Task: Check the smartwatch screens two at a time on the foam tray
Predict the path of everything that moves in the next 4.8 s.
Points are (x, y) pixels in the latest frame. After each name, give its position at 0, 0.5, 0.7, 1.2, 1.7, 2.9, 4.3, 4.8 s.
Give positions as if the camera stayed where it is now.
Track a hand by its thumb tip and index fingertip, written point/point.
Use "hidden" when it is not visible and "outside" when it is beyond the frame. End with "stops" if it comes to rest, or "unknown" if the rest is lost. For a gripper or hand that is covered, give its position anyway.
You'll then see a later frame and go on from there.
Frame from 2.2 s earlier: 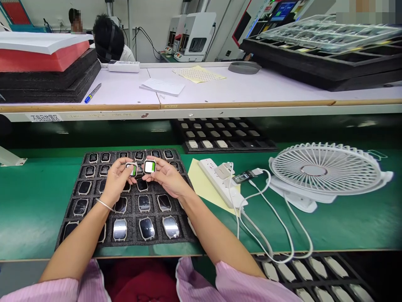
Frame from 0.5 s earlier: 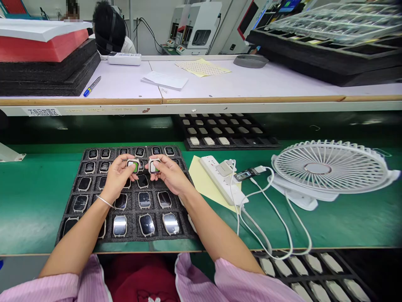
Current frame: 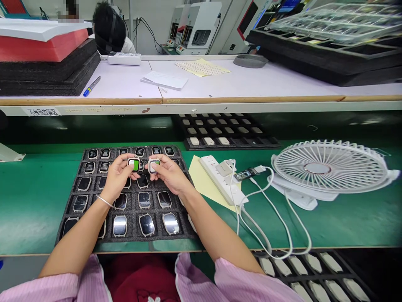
square silver smartwatch: (134, 164) (135, 162) (135, 162) (136, 165) (137, 164) (133, 167) (123, 167) hidden
square silver smartwatch: (155, 166) (153, 164) (153, 164) (156, 165) (155, 165) (152, 164) (138, 166) hidden
square silver smartwatch: (127, 183) (127, 183) (127, 183) (127, 183) (127, 183) (127, 183) (127, 183) (122, 162)
square silver smartwatch: (143, 181) (143, 181) (143, 181) (143, 181) (143, 181) (143, 181) (143, 181) (139, 168)
left hand: (137, 164)/(134, 156) (138, 168)/(134, 154) (139, 169)/(134, 154) (138, 164)/(136, 157) (140, 170)/(137, 155) (142, 170)/(135, 161) (127, 180)/(119, 181) (129, 162)/(124, 158)
right hand: (150, 164)/(150, 159) (148, 172)/(149, 157) (149, 173)/(149, 157) (150, 168)/(151, 159) (149, 172)/(151, 158) (155, 164)/(149, 156) (155, 186)/(151, 179) (137, 170)/(139, 168)

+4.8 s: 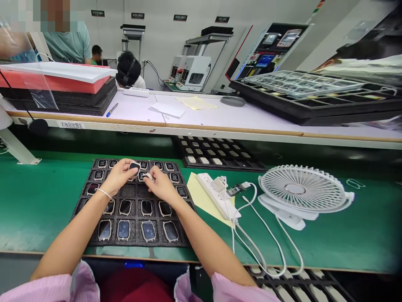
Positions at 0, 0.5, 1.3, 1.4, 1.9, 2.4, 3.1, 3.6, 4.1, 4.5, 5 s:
right hand: (144, 179)/(145, 177) (148, 174)/(146, 166) (152, 175)/(146, 166) stops

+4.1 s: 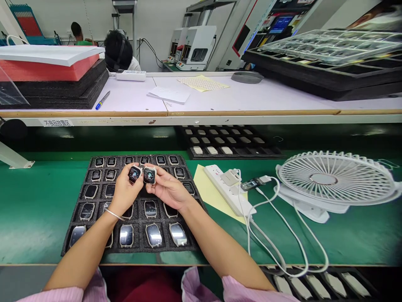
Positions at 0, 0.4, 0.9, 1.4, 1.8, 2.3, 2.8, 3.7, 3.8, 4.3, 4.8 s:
square silver smartwatch: (134, 173) (135, 173) (135, 173) (137, 171) (140, 173) (141, 170) (141, 173) (143, 175) stops
right hand: (153, 175)/(146, 166) (154, 176)/(146, 165) (154, 176)/(146, 166) (158, 169)/(152, 161) (157, 171)/(154, 162) (156, 177)/(154, 165) (154, 175)/(152, 166) (151, 182)/(152, 168) stops

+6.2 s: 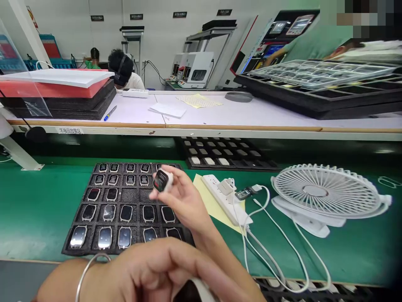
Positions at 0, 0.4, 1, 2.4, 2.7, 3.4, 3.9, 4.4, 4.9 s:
square silver smartwatch: (143, 200) (144, 237) (136, 175) (141, 172) (140, 172) (140, 172) (139, 172) (139, 172) (143, 175)
square silver smartwatch: (163, 180) (195, 273) (157, 173) (153, 173) stops
right hand: (159, 198)/(163, 171) outside/(203, 259) (156, 175)/(158, 166) (153, 178)/(151, 166) (154, 180)/(153, 164) (153, 181)/(152, 166) (151, 182)/(150, 166) (150, 179)/(150, 166) (151, 176)/(152, 168)

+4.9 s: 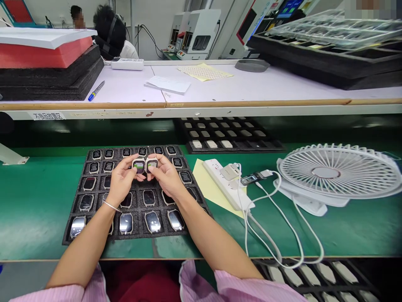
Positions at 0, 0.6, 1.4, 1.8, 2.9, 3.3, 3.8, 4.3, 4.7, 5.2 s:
square silver smartwatch: (139, 166) (139, 166) (121, 76) outside outside (135, 141) (133, 165) stops
square silver smartwatch: (151, 165) (151, 166) (151, 75) outside outside (155, 141) (148, 165) stops
left hand: (138, 167)/(138, 155) (136, 169)/(138, 156) (125, 95)/(118, 39) unknown
right hand: (148, 167)/(149, 158) (147, 169)/(149, 157) (161, 52)/(149, 50) outside (183, 5)/outside (156, 154)/(152, 128) (149, 169)/(145, 156) (149, 173)/(145, 159) (148, 170)/(146, 160) (150, 175)/(147, 159)

